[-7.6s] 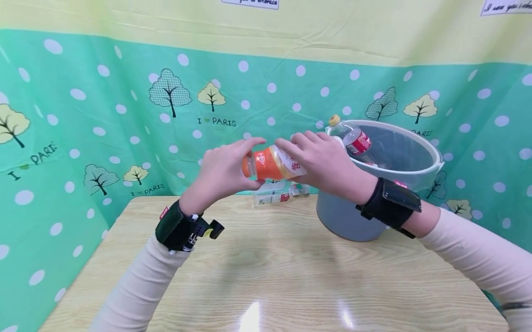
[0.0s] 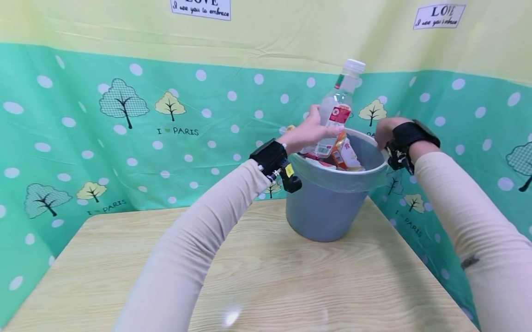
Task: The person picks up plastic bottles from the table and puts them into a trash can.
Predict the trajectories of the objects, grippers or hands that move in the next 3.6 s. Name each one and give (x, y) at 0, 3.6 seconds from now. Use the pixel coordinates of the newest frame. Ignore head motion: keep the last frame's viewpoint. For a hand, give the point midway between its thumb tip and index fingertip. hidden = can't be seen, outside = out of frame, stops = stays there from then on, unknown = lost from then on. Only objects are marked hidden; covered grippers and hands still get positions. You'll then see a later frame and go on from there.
clear plastic bottle with red and white label: (336, 110) (333, 158)
left hand: (332, 116) (311, 146)

